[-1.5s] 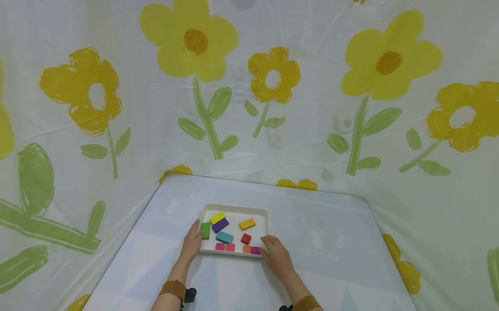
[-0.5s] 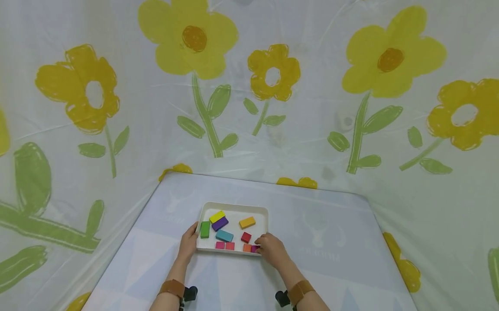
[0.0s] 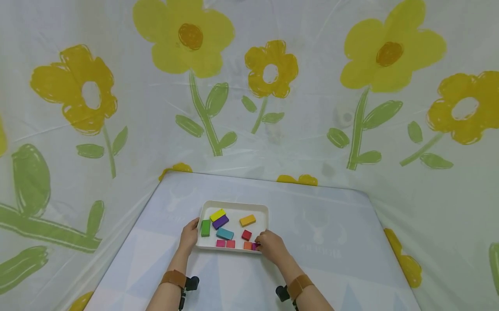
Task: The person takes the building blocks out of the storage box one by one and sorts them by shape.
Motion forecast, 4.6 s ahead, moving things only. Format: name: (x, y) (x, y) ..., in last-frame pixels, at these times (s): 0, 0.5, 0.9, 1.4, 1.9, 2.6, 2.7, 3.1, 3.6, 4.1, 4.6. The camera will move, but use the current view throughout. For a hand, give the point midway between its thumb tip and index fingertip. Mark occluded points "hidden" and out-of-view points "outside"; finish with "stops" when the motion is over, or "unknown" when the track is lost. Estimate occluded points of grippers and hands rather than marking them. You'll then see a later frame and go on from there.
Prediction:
magenta square block: (255, 246) (253, 242) (251, 238) (252, 238) (289, 215) (291, 229) stops
right hand: (254, 248) (251, 244) (249, 240) (249, 238) (287, 216) (290, 230) (290, 230) (290, 229) (266, 222) (243, 232) (238, 235)

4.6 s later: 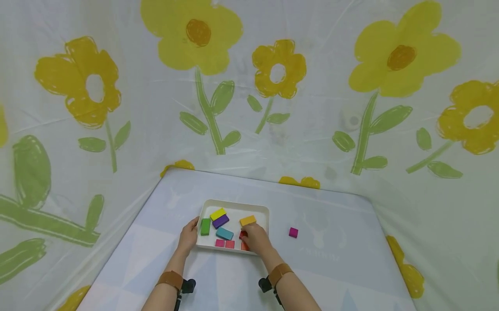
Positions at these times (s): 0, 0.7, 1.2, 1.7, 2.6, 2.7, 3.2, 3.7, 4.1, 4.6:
dark red square block: (243, 234) (242, 236) (255, 225) (309, 227) (302, 234) stops
right hand: (238, 235) (238, 237) (251, 226) (305, 229) (300, 236) (299, 236) (293, 227) (246, 241) (241, 245) (241, 243)

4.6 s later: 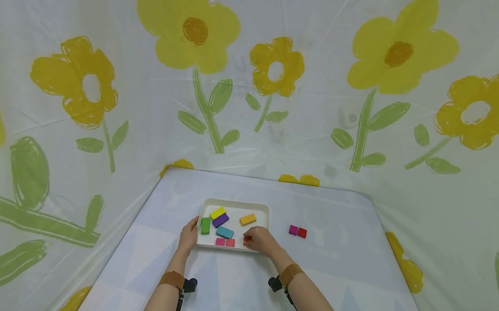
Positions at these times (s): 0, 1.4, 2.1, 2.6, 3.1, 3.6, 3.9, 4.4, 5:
orange square block: (246, 240) (296, 220) (317, 236) stops
right hand: (241, 241) (293, 222) (314, 238) (315, 238) (310, 230) (246, 236) (233, 246) (229, 245) (227, 243)

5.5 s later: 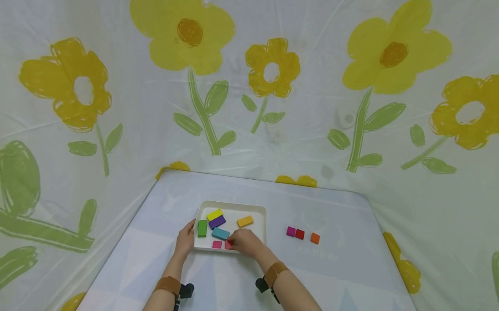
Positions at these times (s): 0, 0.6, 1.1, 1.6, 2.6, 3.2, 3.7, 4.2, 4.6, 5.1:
coral red square block: (229, 244) (243, 238) (242, 238) (253, 229) (327, 242) (319, 238) stops
right hand: (226, 245) (240, 240) (237, 240) (250, 230) (326, 244) (317, 240) (313, 232) (256, 227) (224, 243) (219, 246)

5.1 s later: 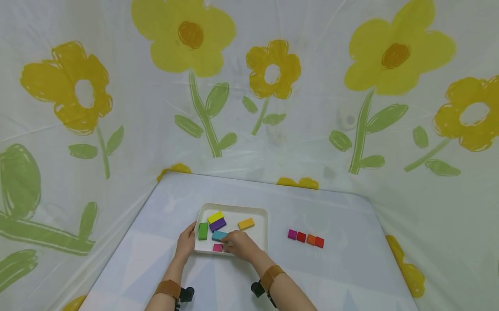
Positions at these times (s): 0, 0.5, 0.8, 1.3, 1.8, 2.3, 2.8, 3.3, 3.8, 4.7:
pink square block: (218, 247) (217, 248) (218, 248) (217, 247) (219, 247) (240, 242) (240, 241) (245, 236) (301, 223) (329, 246)
right hand: (220, 248) (217, 251) (217, 250) (214, 249) (215, 250) (236, 243) (236, 243) (242, 237) (298, 225) (329, 248)

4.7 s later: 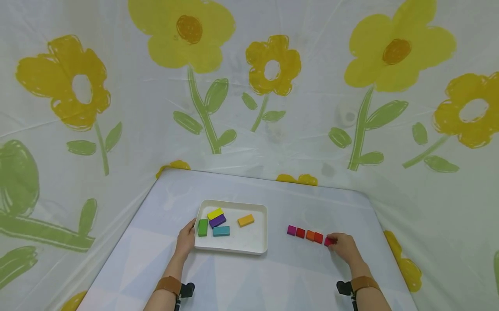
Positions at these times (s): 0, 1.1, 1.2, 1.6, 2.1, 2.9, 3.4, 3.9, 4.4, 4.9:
yellow-orange rectangular block: (246, 220) (246, 220) (246, 220) (246, 220) (243, 222) (243, 224) (243, 224) (255, 208) (287, 227) (288, 237)
right hand: (328, 244) (263, 218) (256, 217) (245, 220) (242, 223) (243, 229) (243, 230) (254, 212) (287, 231) (288, 244)

